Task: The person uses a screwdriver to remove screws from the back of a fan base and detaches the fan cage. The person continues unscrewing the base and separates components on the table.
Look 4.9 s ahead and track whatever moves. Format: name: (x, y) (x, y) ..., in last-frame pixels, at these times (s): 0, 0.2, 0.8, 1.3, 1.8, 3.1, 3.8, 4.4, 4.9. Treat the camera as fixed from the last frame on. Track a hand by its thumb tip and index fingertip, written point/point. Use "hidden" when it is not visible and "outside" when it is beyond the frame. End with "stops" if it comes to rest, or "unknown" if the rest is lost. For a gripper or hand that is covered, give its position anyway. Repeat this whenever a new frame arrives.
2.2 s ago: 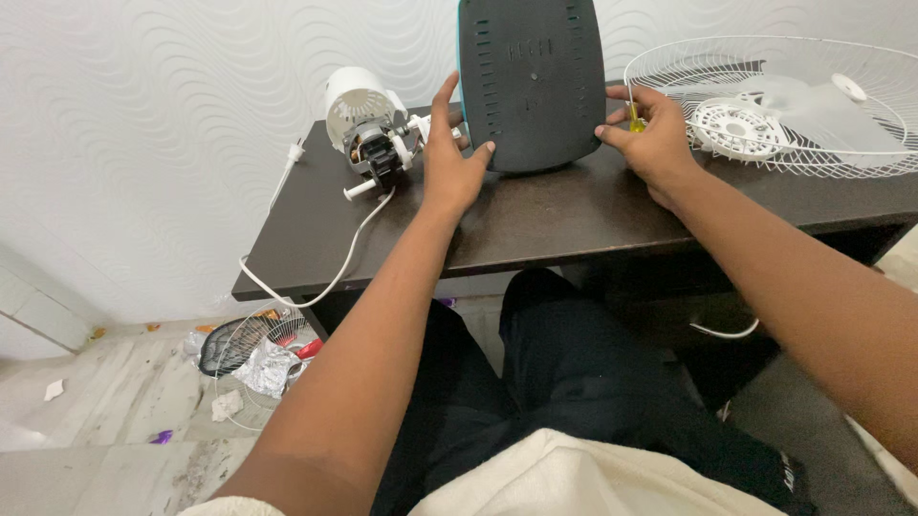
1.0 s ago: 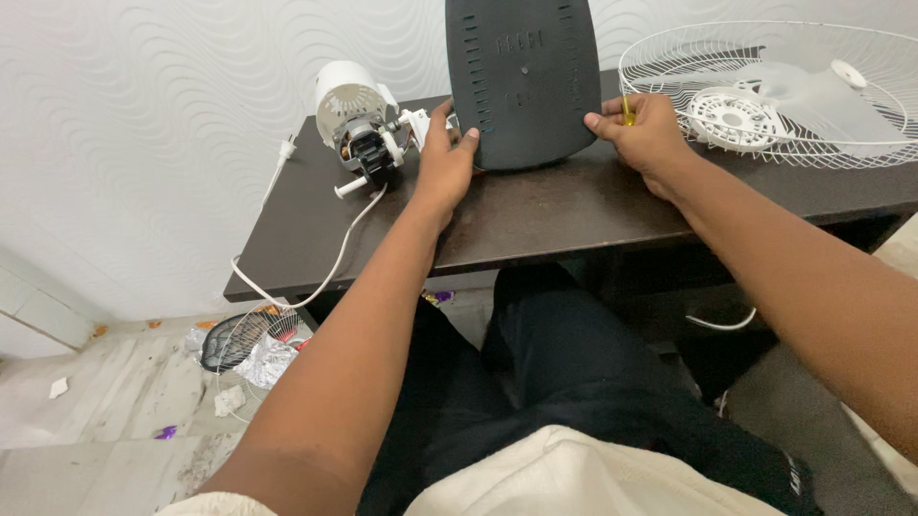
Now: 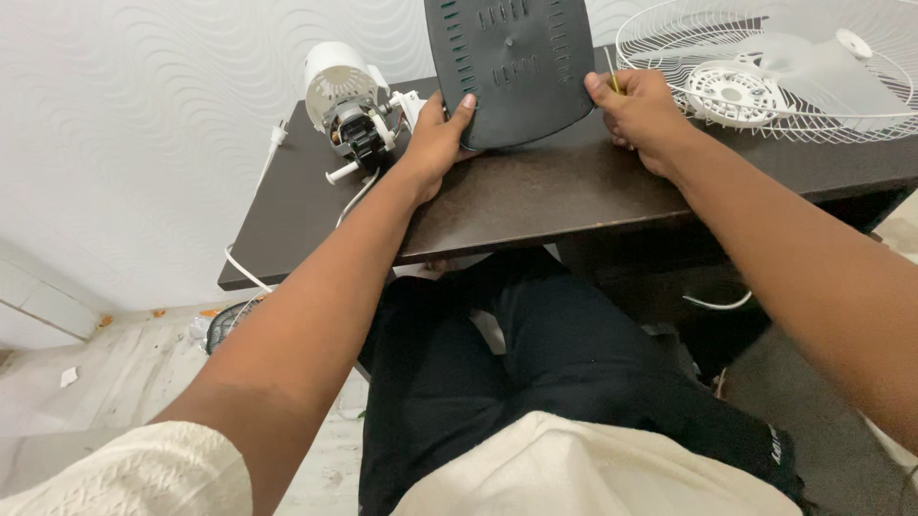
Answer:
yellow-handled screwdriver: (614, 80) (614, 83) (711, 19) (793, 51) (748, 44) (589, 109) (558, 100) (530, 108) (527, 106)
left hand: (471, 95)/(470, 94) (470, 94)/(471, 91) (496, 120)/(468, 87) (499, 121)/(473, 87) (500, 122)/(470, 89) (489, 104)/(475, 96) (491, 90)/(476, 84) (502, 94)/(485, 87) (505, 96)/(486, 87)
right hand: (586, 77)/(588, 101) (582, 94)/(579, 99) (665, 42)/(670, 27) (766, 95)/(779, 74) (733, 80)/(747, 72) (571, 130)/(562, 114) (530, 126)/(533, 120) (510, 131)/(514, 124) (513, 131)/(517, 120)

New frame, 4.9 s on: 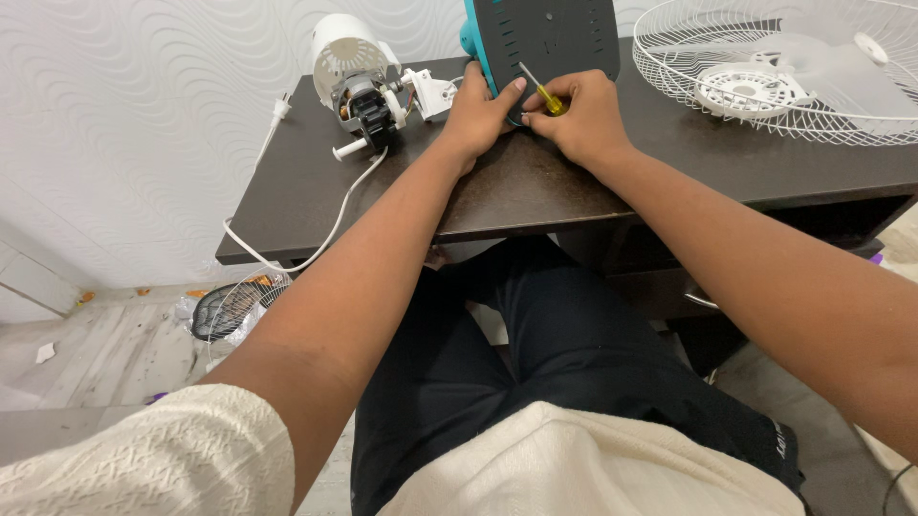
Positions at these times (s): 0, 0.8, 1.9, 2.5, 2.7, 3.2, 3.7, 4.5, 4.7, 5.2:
yellow-handled screwdriver: (542, 92) (538, 98) (548, 113) (561, 117) (558, 117) (556, 111) (552, 109) stops
right hand: (526, 118)/(531, 106) (523, 118)/(528, 105) (556, 130)/(557, 119) (557, 120)/(556, 112) (558, 116)/(559, 109) (555, 122)/(562, 107) (555, 125)/(568, 97) (545, 95)/(568, 96) (554, 113)/(569, 81) (555, 114)/(566, 93)

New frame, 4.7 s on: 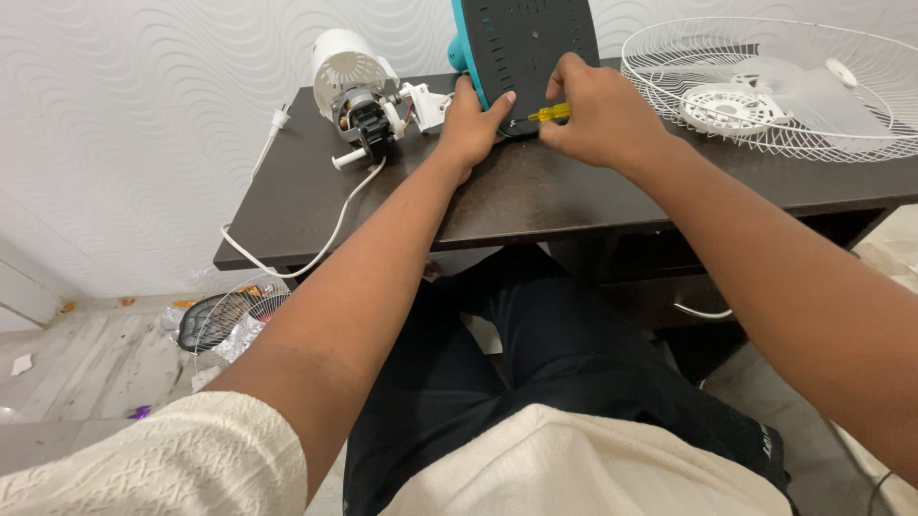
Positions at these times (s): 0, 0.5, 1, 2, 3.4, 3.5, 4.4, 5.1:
yellow-handled screwdriver: (546, 115) (545, 120) (547, 122) (541, 85) (561, 126) (558, 127) (552, 118) (547, 117)
right hand: (548, 128)/(562, 98) (549, 129)/(560, 109) (538, 124)/(558, 110) (519, 128)/(521, 111) (553, 129)/(557, 124) (553, 131)/(555, 124) (541, 115)/(562, 114) (551, 128)/(562, 107)

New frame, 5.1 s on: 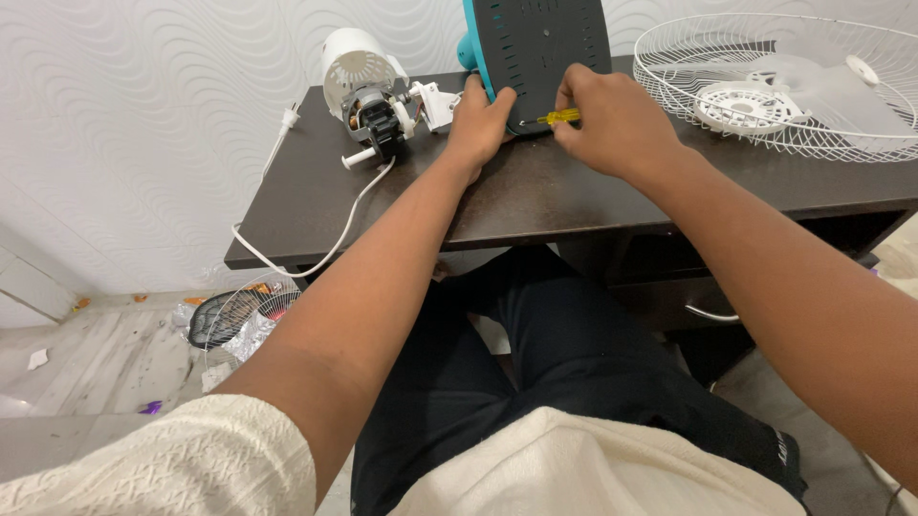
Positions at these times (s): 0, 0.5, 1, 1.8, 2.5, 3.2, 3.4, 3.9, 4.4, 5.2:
yellow-handled screwdriver: (555, 118) (558, 114) (551, 118) (553, 116) (549, 115) (550, 117) (547, 121) (547, 121) (543, 127) (539, 127)
right hand: (558, 129)/(570, 107) (549, 117)/(576, 109) (551, 123)/(579, 123) (549, 120)/(576, 117) (558, 127)/(567, 103) (546, 126)/(557, 115) (544, 124)/(554, 119) (542, 132)/(554, 113) (540, 128)/(557, 133) (538, 129)/(540, 129)

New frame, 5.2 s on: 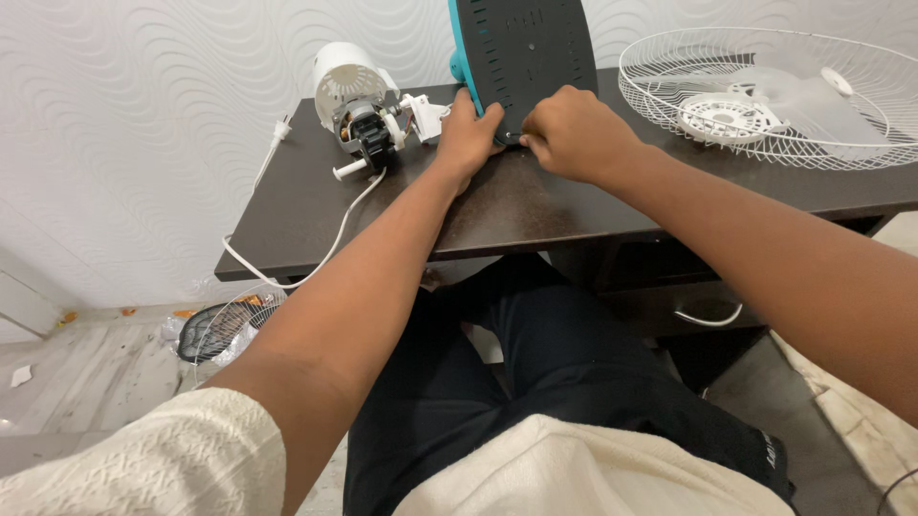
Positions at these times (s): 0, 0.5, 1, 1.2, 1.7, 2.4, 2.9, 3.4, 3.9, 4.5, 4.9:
yellow-handled screwdriver: (528, 138) (541, 134) (710, 36) (803, 32) (776, 82) (637, 77) (837, 39) (778, 86) (786, 80) (683, 67) (632, 88)
small silver screw: hidden hidden hidden hidden hidden hidden hidden hidden hidden (645, 90) (592, 105)
left hand: (500, 104)/(490, 99) (499, 102)/(489, 98) (507, 89)/(474, 29) (572, 71)/(568, 31) (673, 116)/(672, 103) (688, 163)/(665, 158) (657, 120)/(636, 130) (657, 132)/(652, 116) (655, 130)/(652, 113) (648, 95)/(641, 89) (590, 104)/(587, 105)
right hand: (527, 140)/(528, 139) (529, 137)/(538, 137) (704, 49)/(713, 49) (792, 44)/(795, 51) (758, 105)/(775, 90) (624, 112)/(627, 105) (788, 60)/(782, 58) (755, 121)/(764, 103) (762, 109)/(771, 103) (650, 88)/(656, 85) (595, 107)/(596, 102)

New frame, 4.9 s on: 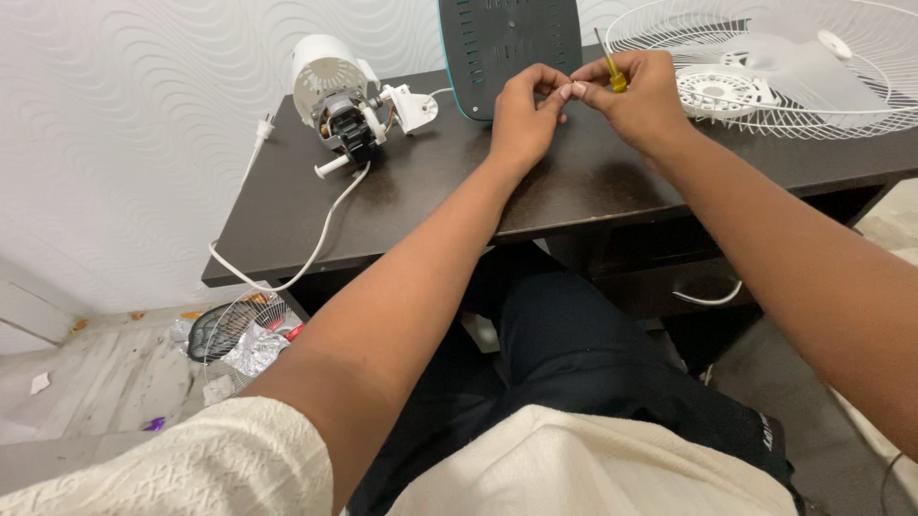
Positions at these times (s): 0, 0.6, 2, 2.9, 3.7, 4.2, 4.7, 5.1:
yellow-handled screwdriver: (611, 67) (599, 74) (584, 77) (560, 79) (561, 91) (575, 98) (575, 103) (569, 107)
small silver screw: (572, 86) (573, 92) (544, 97) (538, 99) (535, 100) (535, 100) (538, 103) (538, 108)
left hand: (570, 85)/(567, 87) (496, 86)/(432, 61) (516, 85)/(484, 77) (519, 88)/(482, 77) stops
right hand: (575, 89)/(576, 83) (574, 89)/(583, 85) (548, 97)/(552, 95) (537, 98)/(546, 89) (565, 109)/(576, 82) (570, 94)/(573, 94) (567, 96)/(575, 97) (569, 97)/(579, 106)

